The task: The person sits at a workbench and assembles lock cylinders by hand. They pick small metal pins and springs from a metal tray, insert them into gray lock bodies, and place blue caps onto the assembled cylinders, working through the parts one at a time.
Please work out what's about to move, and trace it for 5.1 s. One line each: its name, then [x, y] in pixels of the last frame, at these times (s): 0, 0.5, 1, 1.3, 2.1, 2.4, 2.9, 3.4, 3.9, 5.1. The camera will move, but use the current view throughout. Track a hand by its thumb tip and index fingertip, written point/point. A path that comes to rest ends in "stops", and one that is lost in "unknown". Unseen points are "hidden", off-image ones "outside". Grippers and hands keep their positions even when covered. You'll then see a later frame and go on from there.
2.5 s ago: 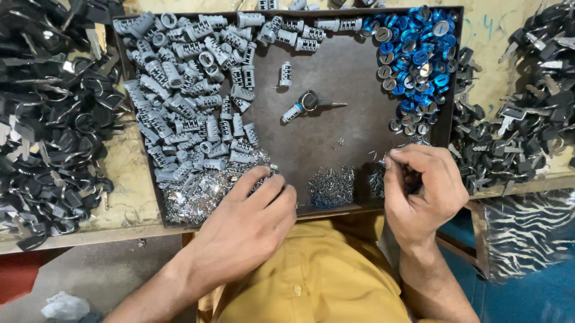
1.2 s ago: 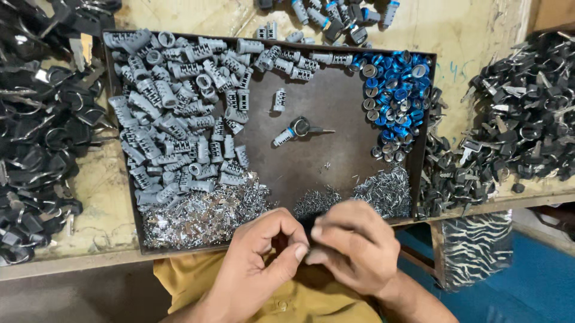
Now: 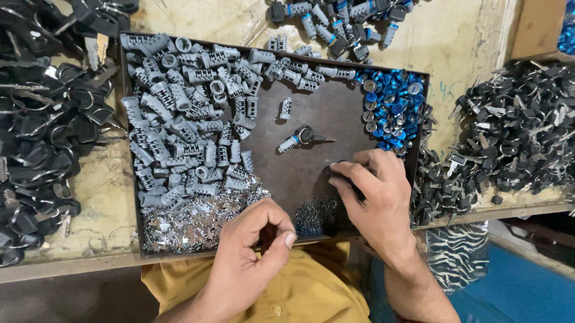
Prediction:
small metal lock plate: hidden hidden hidden hidden [312, 231] [314, 231] [317, 232] [320, 232] [315, 234] [281, 230]
left hand: [291, 235]/[282, 237] [289, 236]/[281, 238] [282, 236]/[276, 238] [297, 233]/[290, 235] [308, 233]/[301, 235] [299, 227]/[297, 230] [294, 239]/[290, 238] [309, 231]/[310, 236] [308, 236]/[305, 237] [275, 227]/[270, 234]
right hand: [335, 180]/[337, 167] [358, 167]/[360, 158] [355, 160]/[359, 151] [349, 186]/[352, 180] [318, 233]/[320, 229] [377, 212]/[380, 195] [405, 203]/[405, 198] [321, 238]/[333, 233] [314, 240]/[327, 229] [298, 228]/[291, 210]

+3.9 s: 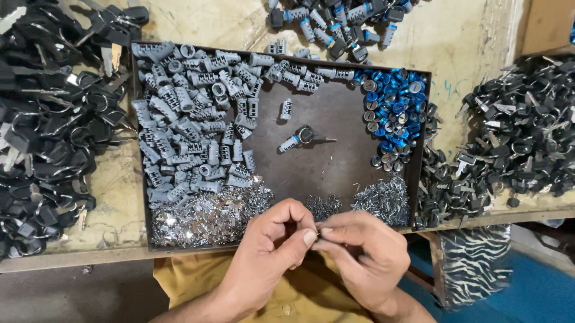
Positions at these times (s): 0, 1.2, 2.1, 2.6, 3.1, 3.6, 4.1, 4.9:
black keys with attached lock cylinder: [305, 135] [305, 135] [305, 135] [305, 135] [305, 135] [305, 135] [305, 135] [292, 235]
gray lock body: hidden [295, 224] [297, 228] [297, 229] [297, 230] [297, 231] [284, 223] [265, 210]
blue cap: hidden hidden hidden hidden [342, 169] [308, 225] [295, 220] [272, 213]
small metal lock plate: [318, 233] [283, 228] hidden hidden hidden hidden hidden hidden
left hand: [311, 235]/[308, 236] [277, 225]/[273, 232] [294, 228]/[286, 233] [268, 228]/[264, 224] [282, 236]/[278, 228] [296, 241]/[291, 236] [302, 240]/[306, 225] [273, 217]/[275, 204]
right hand: [317, 240]/[329, 229] [301, 227]/[293, 209] [305, 231]/[306, 219] [325, 170]/[331, 156] [350, 176]/[347, 162] [314, 235]/[312, 216] [289, 255]/[294, 223] [304, 228]/[300, 212]

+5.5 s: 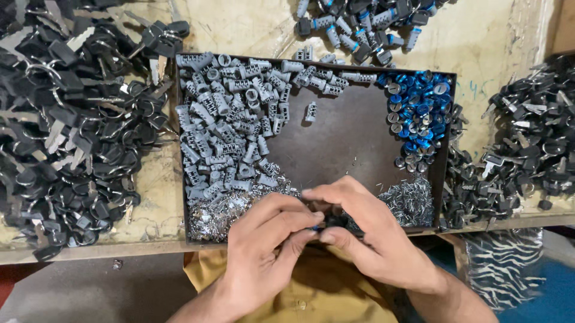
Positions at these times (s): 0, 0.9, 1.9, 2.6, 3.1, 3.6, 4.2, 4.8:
black keys with attached lock cylinder: [334, 218] [361, 217] [328, 239] hidden hidden hidden hidden hidden
gray lock body: [302, 223] [314, 240] [300, 236] hidden hidden hidden hidden hidden
blue cap: [315, 230] [320, 242] [311, 239] hidden hidden hidden hidden hidden
small metal lock plate: hidden hidden hidden hidden hidden hidden [292, 224] [292, 238]
left hand: [309, 231]/[311, 218] [308, 232]/[316, 239] [314, 241]/[308, 230] [301, 229]/[290, 216] [255, 232]/[254, 221] [274, 227]/[264, 219] [288, 230]/[277, 219] [288, 241]/[284, 241]
right hand: [326, 232]/[318, 199] [309, 258]/[320, 226] [332, 245]/[322, 218] [373, 151]/[424, 63] [291, 198]/[279, 186] [308, 207]/[292, 200] [309, 222]/[304, 200] [303, 233]/[304, 232]

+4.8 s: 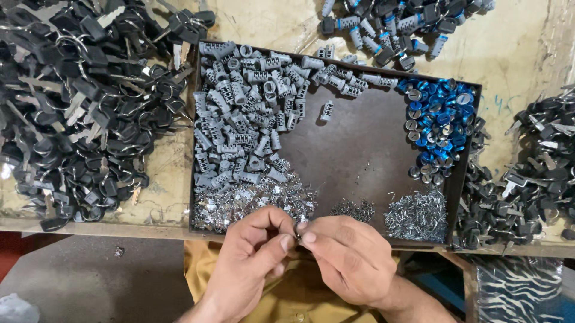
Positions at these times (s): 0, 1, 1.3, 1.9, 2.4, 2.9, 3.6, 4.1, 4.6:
small metal lock plate: [297, 238] hidden hidden [320, 259] hidden hidden [347, 244] [346, 248] hidden
left hand: [293, 242]/[289, 241] [278, 236]/[272, 230] [267, 236]/[261, 231] [316, 258]/[316, 258] [304, 240]/[300, 246] [320, 246]/[314, 249] [338, 245]/[333, 246] [339, 252]/[334, 254] [326, 246]/[322, 246]
right hand: [310, 234]/[311, 231] [299, 215]/[287, 194] [313, 209]/[301, 201] [322, 258]/[332, 253] [384, 179]/[390, 169] [386, 178]/[392, 172] [357, 241]/[356, 242] [353, 250]/[355, 245] [426, 227]/[428, 215]

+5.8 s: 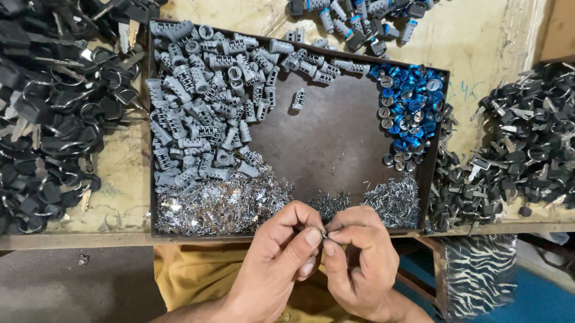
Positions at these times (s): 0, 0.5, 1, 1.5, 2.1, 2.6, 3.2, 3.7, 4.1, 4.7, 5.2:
gray lock body: hidden hidden hidden [282, 209] [306, 224] [298, 237] [283, 218] hidden hidden hidden hidden
small metal lock plate: [324, 234] [325, 235] hidden hidden [294, 230] hidden hidden hidden hidden hidden hidden
left hand: [317, 232]/[318, 237] [320, 238]/[317, 240] [274, 217]/[271, 224] [269, 220]/[263, 227] [289, 228]/[285, 232] [293, 235]/[276, 235] [282, 230]/[276, 224] [258, 234]/[254, 226] [264, 233]/[258, 225] [258, 235]/[257, 227] [252, 232]/[251, 225]
right hand: [327, 237]/[339, 232] [324, 235]/[336, 226] [249, 143]/[247, 122] [288, 216]/[289, 196] [314, 218]/[299, 205] [309, 233]/[299, 215] [283, 248]/[289, 208] [179, 155]/[149, 119] [231, 128]/[219, 112] [252, 105]/[248, 65] [252, 147]/[252, 77]

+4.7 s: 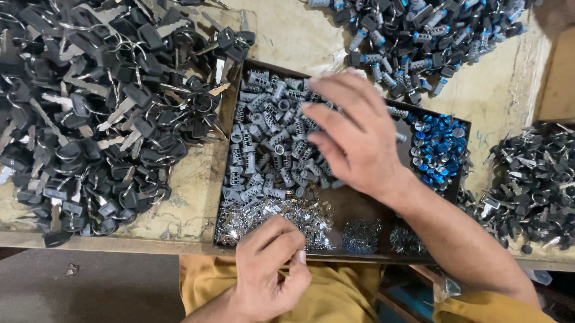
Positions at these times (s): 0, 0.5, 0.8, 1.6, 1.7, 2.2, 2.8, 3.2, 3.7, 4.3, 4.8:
blue cap: hidden hidden hidden hidden hidden hidden [355, 238] [350, 250] [329, 255] [321, 247] [326, 246]
black-headed keys on a ring: hidden hidden hidden hidden hidden hidden hidden hidden hidden [499, 197] [507, 212]
left hand: [299, 254]/[300, 246] [291, 251]/[292, 243] [290, 250]/[292, 243] [291, 256]/[292, 247] [291, 254]/[292, 246] [292, 255]/[295, 247] [343, 252]/[341, 246] [344, 253]/[343, 249] [328, 260]/[332, 247] [321, 251]/[323, 240] [327, 252]/[330, 240]
right hand: [306, 136]/[310, 104] [299, 172]/[310, 113] [396, 163]/[405, 130] [386, 138]/[391, 114] [373, 141]/[374, 119] [429, 157]/[431, 149] [366, 242]/[359, 225] [352, 257]/[350, 241] [402, 235]/[418, 217] [501, 209]/[518, 194] [517, 218]/[527, 207]

